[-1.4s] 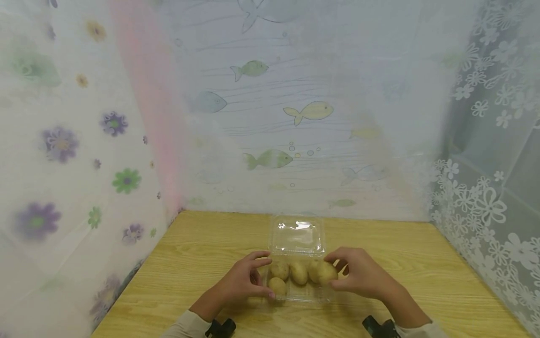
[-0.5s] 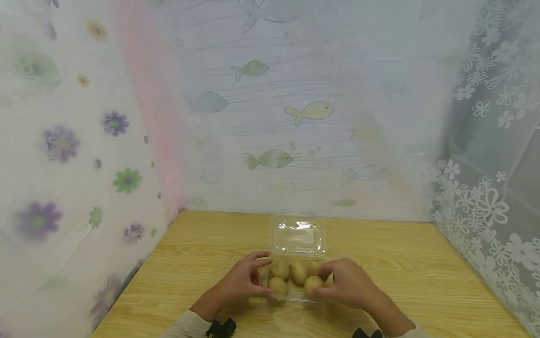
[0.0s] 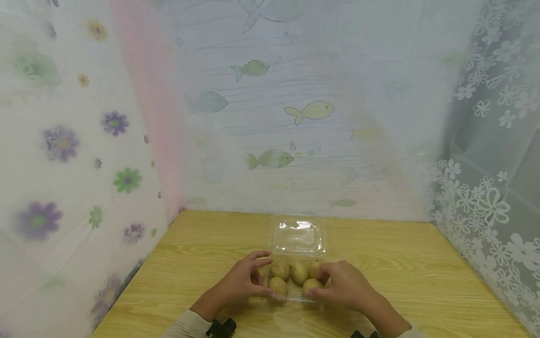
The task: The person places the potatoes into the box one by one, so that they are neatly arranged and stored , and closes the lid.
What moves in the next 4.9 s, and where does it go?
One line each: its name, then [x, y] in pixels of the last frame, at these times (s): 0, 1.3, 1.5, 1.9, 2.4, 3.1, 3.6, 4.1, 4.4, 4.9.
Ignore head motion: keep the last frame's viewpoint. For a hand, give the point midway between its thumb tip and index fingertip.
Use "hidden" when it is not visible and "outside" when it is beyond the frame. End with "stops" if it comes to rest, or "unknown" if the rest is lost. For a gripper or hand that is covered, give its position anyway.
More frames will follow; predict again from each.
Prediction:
left hand: [272, 275] [272, 275] [272, 275] [272, 270] [264, 242] [261, 227] [263, 224] [261, 225] [261, 229] [260, 235]
right hand: [310, 290] [309, 290] [309, 290] [311, 283] [325, 246] [327, 236] [327, 232] [328, 232] [331, 237] [333, 244]

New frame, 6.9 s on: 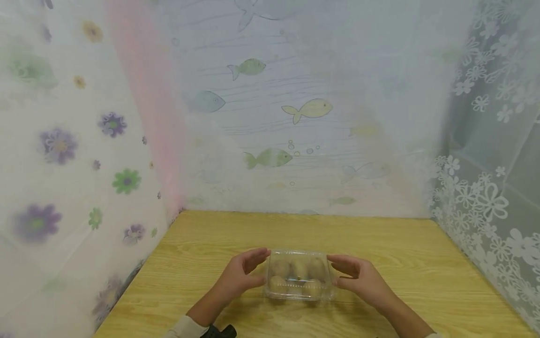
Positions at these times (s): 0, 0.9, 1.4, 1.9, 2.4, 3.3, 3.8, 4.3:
left hand: [265, 263] [266, 274] [266, 292] stops
right hand: [327, 267] [328, 276] [327, 294] stops

